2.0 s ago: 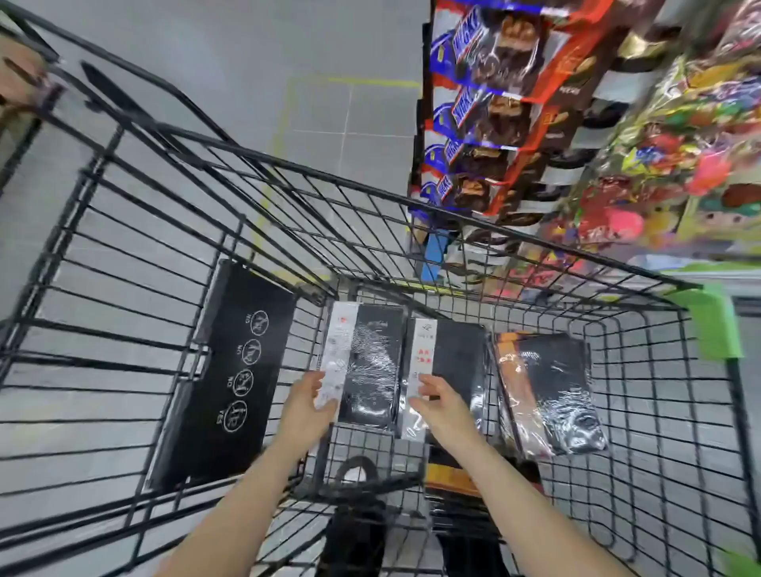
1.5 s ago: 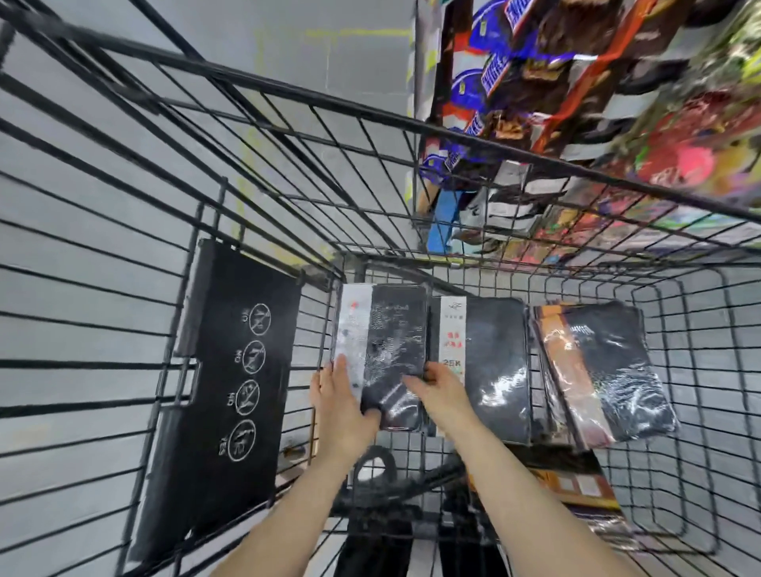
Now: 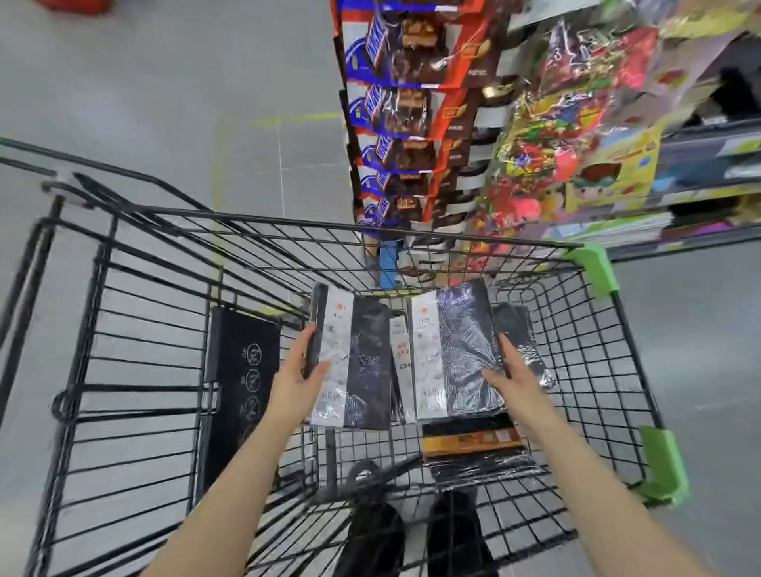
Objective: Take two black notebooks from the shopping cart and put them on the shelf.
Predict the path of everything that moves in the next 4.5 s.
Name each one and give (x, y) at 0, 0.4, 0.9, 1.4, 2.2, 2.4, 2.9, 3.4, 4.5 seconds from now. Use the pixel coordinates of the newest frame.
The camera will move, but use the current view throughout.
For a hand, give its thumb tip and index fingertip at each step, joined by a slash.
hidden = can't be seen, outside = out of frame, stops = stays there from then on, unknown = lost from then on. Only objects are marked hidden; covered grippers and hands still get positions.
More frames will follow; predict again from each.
black notebook with white patterned band: (350, 358) (468, 323) (754, 280) outside (731, 158) (705, 164) (689, 162) (689, 165) outside
black notebook with white patterned band: (454, 349) (590, 318) outside outside outside outside (760, 103) (756, 102) hidden
left hand: (327, 362)/(318, 323) (434, 323)/(438, 273) (743, 284)/(728, 232) outside (738, 157)/(725, 130) (702, 170)/(706, 141) (681, 175)/(699, 146) (678, 180)/(698, 154) (744, 129)/(739, 97)
right hand: (480, 368)/(495, 328) (626, 345)/(637, 298) outside outside outside outside outside/(754, 104) outside/(749, 110) outside

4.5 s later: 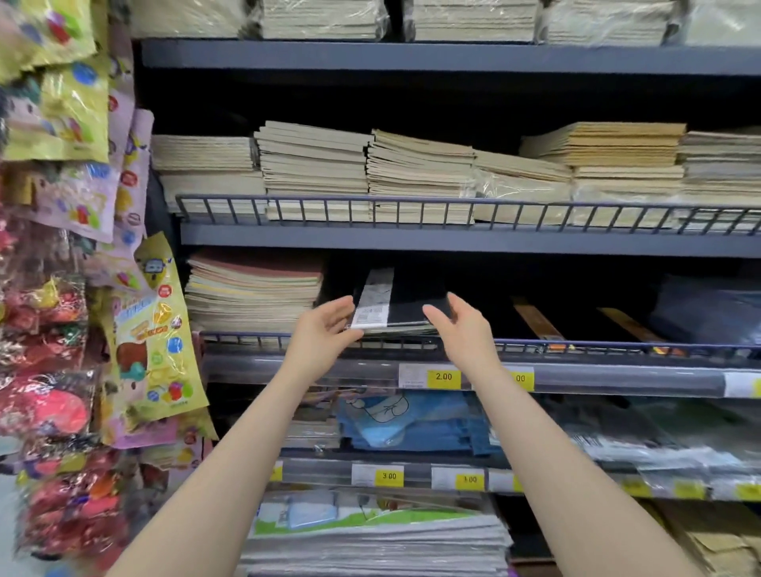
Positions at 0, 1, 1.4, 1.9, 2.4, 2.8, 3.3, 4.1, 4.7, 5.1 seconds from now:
left hand: (362, 333)/(351, 298) (354, 328)/(334, 339) (161, 173)/(176, 244) unknown
right hand: (427, 305)/(450, 290) (407, 362)/(398, 366) (422, 317)/(426, 367) unknown

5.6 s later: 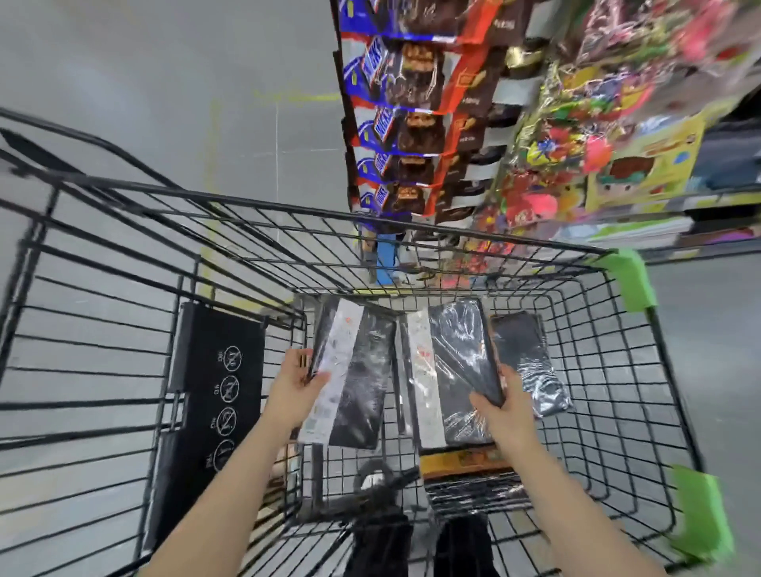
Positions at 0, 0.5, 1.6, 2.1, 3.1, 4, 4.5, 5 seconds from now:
black notebook with white patterned band: (350, 372) (488, 327) outside outside outside outside outside outside
black notebook with white 25K band: (452, 375) (660, 349) outside outside outside outside stops
left hand: (327, 372)/(316, 352) (480, 316)/(467, 288) outside outside outside outside outside outside
right hand: (467, 395)/(488, 363) (701, 390)/(714, 352) outside outside outside outside outside outside

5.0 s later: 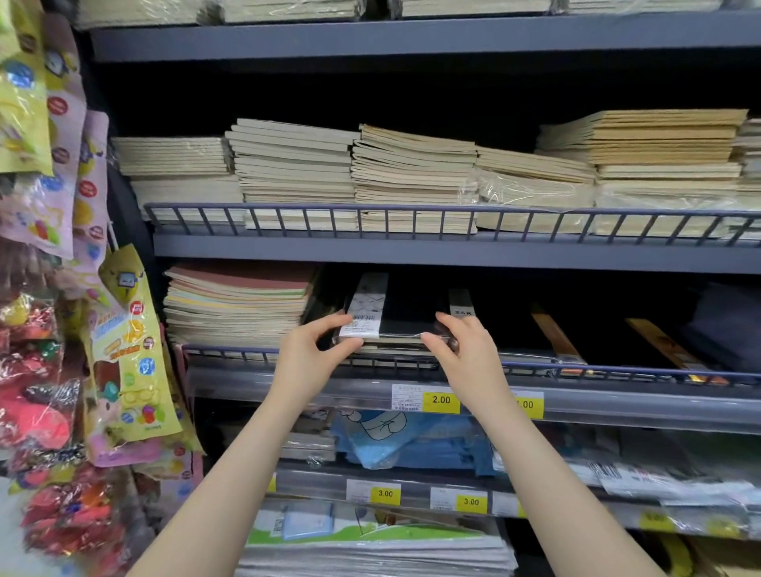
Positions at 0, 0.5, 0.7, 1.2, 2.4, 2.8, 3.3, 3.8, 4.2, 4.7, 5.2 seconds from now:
left hand: (362, 336)/(354, 313) (346, 329)/(340, 317) (326, 314)/(325, 326) (2, 442)/(68, 465) unknown
right hand: (425, 330)/(437, 309) (428, 336)/(430, 317) (426, 357)/(423, 345) (434, 444)/(410, 431) unknown

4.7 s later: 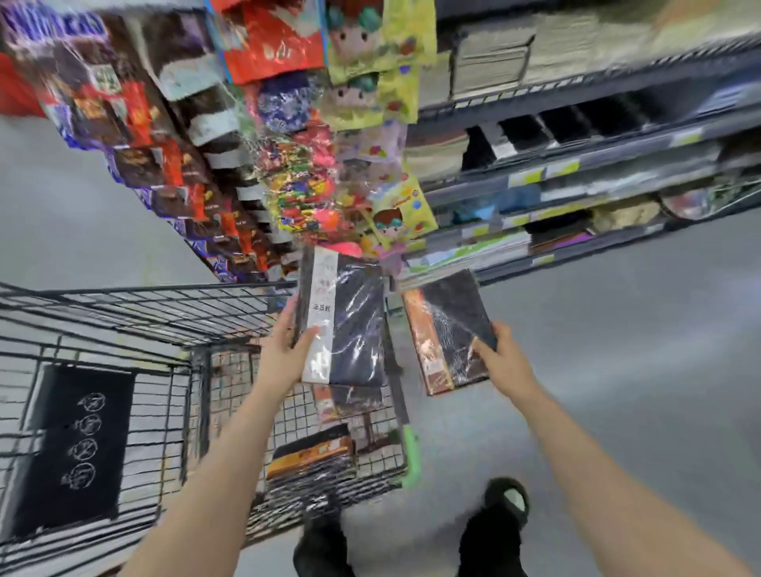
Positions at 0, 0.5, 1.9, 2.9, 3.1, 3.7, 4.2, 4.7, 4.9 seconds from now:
black notebook with white 25K band: (341, 316) (503, 285) (580, 149) (559, 135) (562, 133) (579, 121) (560, 122) (568, 126) (568, 126)
black notebook with orange band: (451, 331) (627, 292) (634, 128) (611, 120) stops
left hand: (317, 328)/(300, 291) (497, 289)/(471, 263) (580, 145)/(561, 129) (560, 143)/(545, 127) (564, 142)/(549, 125) (555, 137)/(552, 135) (549, 148)/(541, 141) (572, 147)/(565, 147) (594, 168)/(591, 165)
right hand: (473, 341)/(481, 330) (665, 300)/(660, 288) (659, 121)/(653, 118) (621, 136)/(609, 134) (627, 137)/(618, 128) (614, 130)/(610, 114) (593, 130)/(593, 117) (600, 152)/(592, 150) (621, 166)/(610, 166)

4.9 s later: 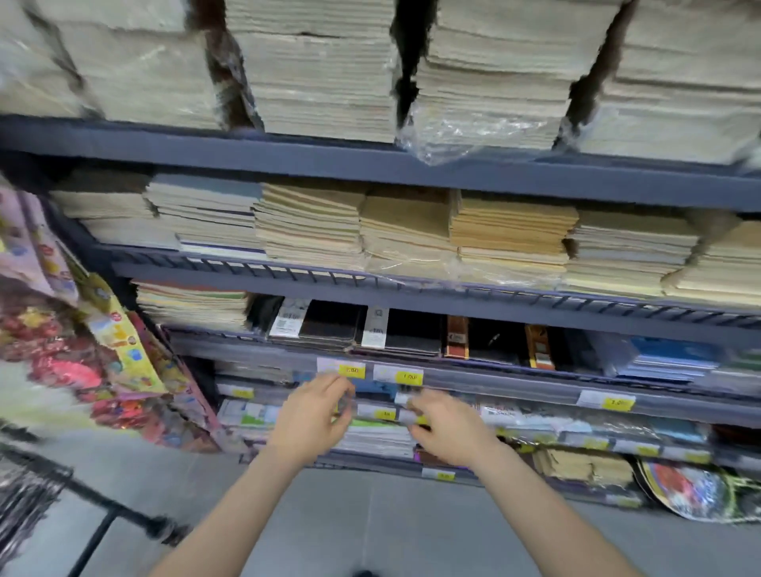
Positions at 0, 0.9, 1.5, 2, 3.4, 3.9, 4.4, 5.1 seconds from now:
left hand: (349, 405)/(349, 397) outside outside outside outside outside outside outside
right hand: (413, 415)/(411, 406) outside outside outside outside outside outside outside

